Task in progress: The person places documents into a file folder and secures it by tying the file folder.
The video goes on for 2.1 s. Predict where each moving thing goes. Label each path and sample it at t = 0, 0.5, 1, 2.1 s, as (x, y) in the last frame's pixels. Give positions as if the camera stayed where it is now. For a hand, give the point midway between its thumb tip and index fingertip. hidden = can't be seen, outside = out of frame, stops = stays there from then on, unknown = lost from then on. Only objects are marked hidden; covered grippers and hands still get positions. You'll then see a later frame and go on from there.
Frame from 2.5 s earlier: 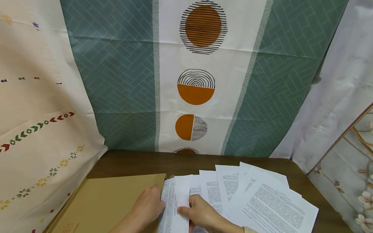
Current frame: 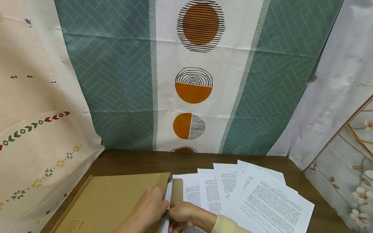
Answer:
right hand: (161, 219) (156, 220) (159, 222) (214, 206)

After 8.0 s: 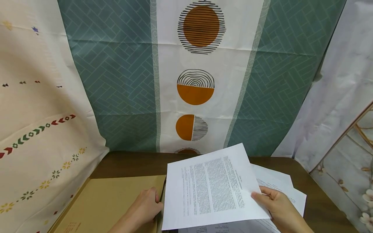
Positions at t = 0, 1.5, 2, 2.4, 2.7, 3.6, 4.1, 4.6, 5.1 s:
printed white sheet: (212, 188) (197, 208) (182, 210) (176, 208) (173, 207) (169, 205) (169, 205) (168, 204) (168, 200)
right hand: (249, 192) (230, 228) (207, 229) (199, 226) (193, 224) (185, 210) (177, 214) (169, 216) (171, 223)

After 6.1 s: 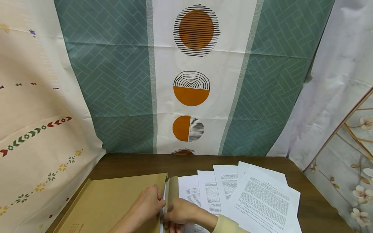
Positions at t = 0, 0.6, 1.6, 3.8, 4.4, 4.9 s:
printed white sheet: (262, 205) (262, 205) (262, 205) (261, 199) (248, 186) (235, 173)
right hand: (163, 226) (199, 205) (271, 183) (282, 183) unknown

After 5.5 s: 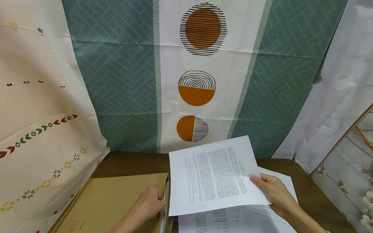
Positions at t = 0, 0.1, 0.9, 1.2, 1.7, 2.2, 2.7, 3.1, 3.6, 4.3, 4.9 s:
printed white sheet: (214, 177) (213, 177) (211, 196) (208, 202) (206, 204) (195, 207) (183, 208) (177, 208) (171, 207) stops
right hand: (246, 176) (245, 178) (244, 195) (243, 203) (242, 211) (223, 216) (209, 219) (196, 220) (192, 215) (177, 215) (174, 223)

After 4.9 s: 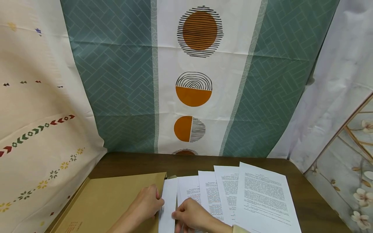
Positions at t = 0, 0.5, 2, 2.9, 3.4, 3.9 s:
printed white sheet: (167, 206) (166, 204) (163, 196) stops
right hand: (172, 221) (167, 222) (249, 178) (267, 176) unknown

